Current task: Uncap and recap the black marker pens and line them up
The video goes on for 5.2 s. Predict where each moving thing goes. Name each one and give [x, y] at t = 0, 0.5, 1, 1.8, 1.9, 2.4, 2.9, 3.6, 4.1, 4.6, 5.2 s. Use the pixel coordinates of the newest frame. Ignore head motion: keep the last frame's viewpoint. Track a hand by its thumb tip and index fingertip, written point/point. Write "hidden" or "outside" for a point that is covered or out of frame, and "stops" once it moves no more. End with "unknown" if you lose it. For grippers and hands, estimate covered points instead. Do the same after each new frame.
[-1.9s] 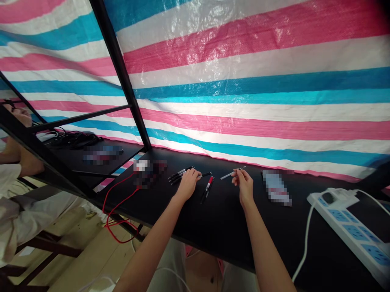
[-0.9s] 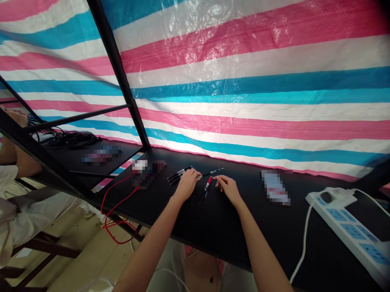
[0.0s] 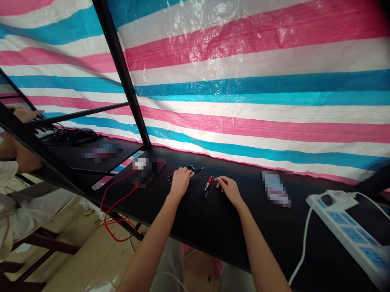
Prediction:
red pen: [207, 188] [207, 188] [207, 188] [204, 183] [203, 181] [205, 179] stops
thin pen refill: hidden hidden hidden [221, 180] [226, 180] [232, 181] [231, 176] [230, 177] [229, 175] [229, 176] [223, 174]
left hand: [192, 175]/[193, 174] [189, 175]/[187, 176] [190, 174]/[189, 175] [201, 187]/[200, 185] [201, 186]/[200, 185] [204, 183]/[202, 183] stops
right hand: [219, 179]/[215, 181] [220, 179]/[215, 181] [218, 181]/[215, 181] [222, 183]/[222, 180] [228, 181]/[228, 179] [233, 183]/[236, 183] [233, 174]/[232, 175] [234, 175]/[231, 177] [234, 173]/[232, 173] [233, 174]/[232, 174] [225, 174]/[220, 174]

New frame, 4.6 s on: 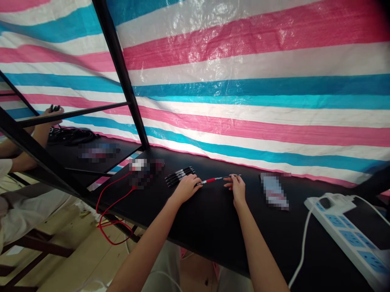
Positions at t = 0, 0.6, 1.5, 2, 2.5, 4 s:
red pen: [204, 182] [206, 181] [190, 182] [184, 180] [185, 180] hidden
left hand: [203, 185]/[201, 185] [204, 185]/[202, 184] [190, 183]/[187, 183] [184, 182]/[182, 180] [183, 182]/[185, 179] [192, 180]/[192, 177]
right hand: [232, 176]/[230, 176] [223, 176]/[219, 176] [202, 235]/[193, 219] unknown

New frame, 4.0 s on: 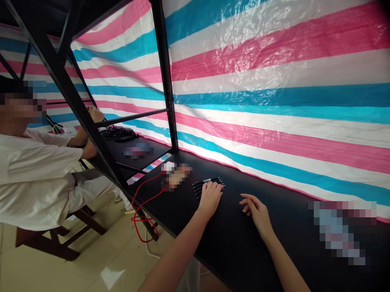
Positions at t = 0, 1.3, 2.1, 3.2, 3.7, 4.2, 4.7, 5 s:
red pen: hidden [238, 198] [235, 198] [240, 210] stops
black pen: [211, 187] [211, 187] [211, 187] [233, 197] [231, 195] [230, 193] [232, 207] [233, 207]
thin pen refill: hidden hidden hidden hidden [261, 197] [267, 212] [242, 216] [239, 215]
left hand: [222, 193]/[222, 190] [238, 202]/[236, 195] [237, 199]/[230, 203] [234, 200]/[232, 197] [233, 197]/[230, 194] [232, 197]/[225, 202] [235, 204]/[229, 208] [236, 206]/[229, 207]
right hand: [247, 198]/[241, 195] [250, 195]/[244, 191] [253, 195]/[247, 196] [251, 195]/[243, 191] [282, 196]/[272, 198] [273, 194]/[266, 199] [249, 199]/[247, 198] [242, 208]/[242, 199]

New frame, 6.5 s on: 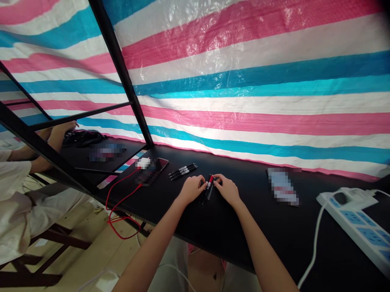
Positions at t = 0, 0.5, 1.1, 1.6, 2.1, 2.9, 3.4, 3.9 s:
black pen: [185, 172] [185, 171] [199, 172] [207, 178] [196, 175] [203, 184] stops
thin pen refill: hidden hidden hidden hidden [226, 180] [212, 190] stops
left hand: [208, 183]/[204, 184] [195, 176]/[196, 173] [197, 174]/[197, 172] [206, 181]/[207, 179] [198, 176]/[196, 180] [203, 181]/[200, 184] stops
right hand: [216, 182]/[213, 177] [216, 182]/[213, 177] [216, 176]/[216, 169] [221, 172]/[216, 170] [234, 168]/[233, 172] [215, 184]/[215, 176] stops

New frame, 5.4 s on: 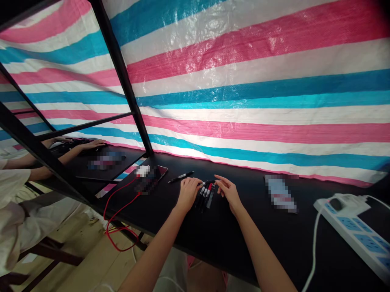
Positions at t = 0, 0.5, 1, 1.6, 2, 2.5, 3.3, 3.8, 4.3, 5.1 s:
black pen: [182, 176] [182, 176] [182, 176] [182, 176] [182, 176] [182, 176] [182, 176] [182, 176] [188, 175] [201, 185]
thin pen refill: hidden [216, 179] [231, 181] [220, 200] [212, 196] [212, 197] [212, 197] hidden hidden hidden
left hand: [201, 185]/[203, 184] [200, 186]/[203, 182] [197, 184]/[195, 183] [198, 187]/[196, 189] [198, 186]/[196, 191] [200, 189]/[198, 190] [201, 188]/[198, 190] [186, 181]/[185, 175] [189, 179]/[189, 176] [200, 187]/[202, 183]
right hand: [217, 181]/[214, 176] [224, 177]/[222, 179] [232, 176]/[231, 181] [219, 183]/[221, 183] [216, 190]/[217, 188] [214, 193]/[218, 190] [214, 193]/[217, 190] [216, 188]/[217, 189] [217, 186]/[215, 184] [219, 181]/[218, 183]

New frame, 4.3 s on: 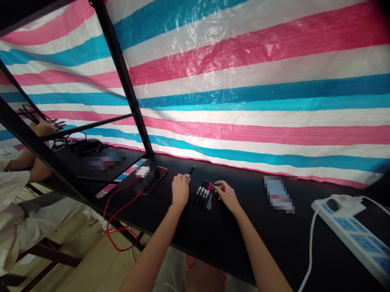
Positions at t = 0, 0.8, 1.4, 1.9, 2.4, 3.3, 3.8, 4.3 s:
black pen: [188, 176] [201, 185] [201, 186] [191, 181] [196, 190] stops
thin pen refill: hidden hidden [215, 183] [226, 192] [216, 201] [214, 200] stops
left hand: [189, 180]/[189, 176] [200, 188]/[202, 184] [201, 188]/[202, 185] [192, 183]/[192, 179] [194, 187]/[194, 184] [196, 188]/[198, 187] [193, 186]/[196, 187] [192, 186]/[193, 187]
right hand: [216, 187]/[215, 184] [218, 182]/[218, 184] [220, 181]/[217, 180] [225, 182]/[226, 185] [216, 191]/[217, 185] [215, 194]/[216, 183] [215, 194]/[215, 184] [221, 185]/[219, 190]

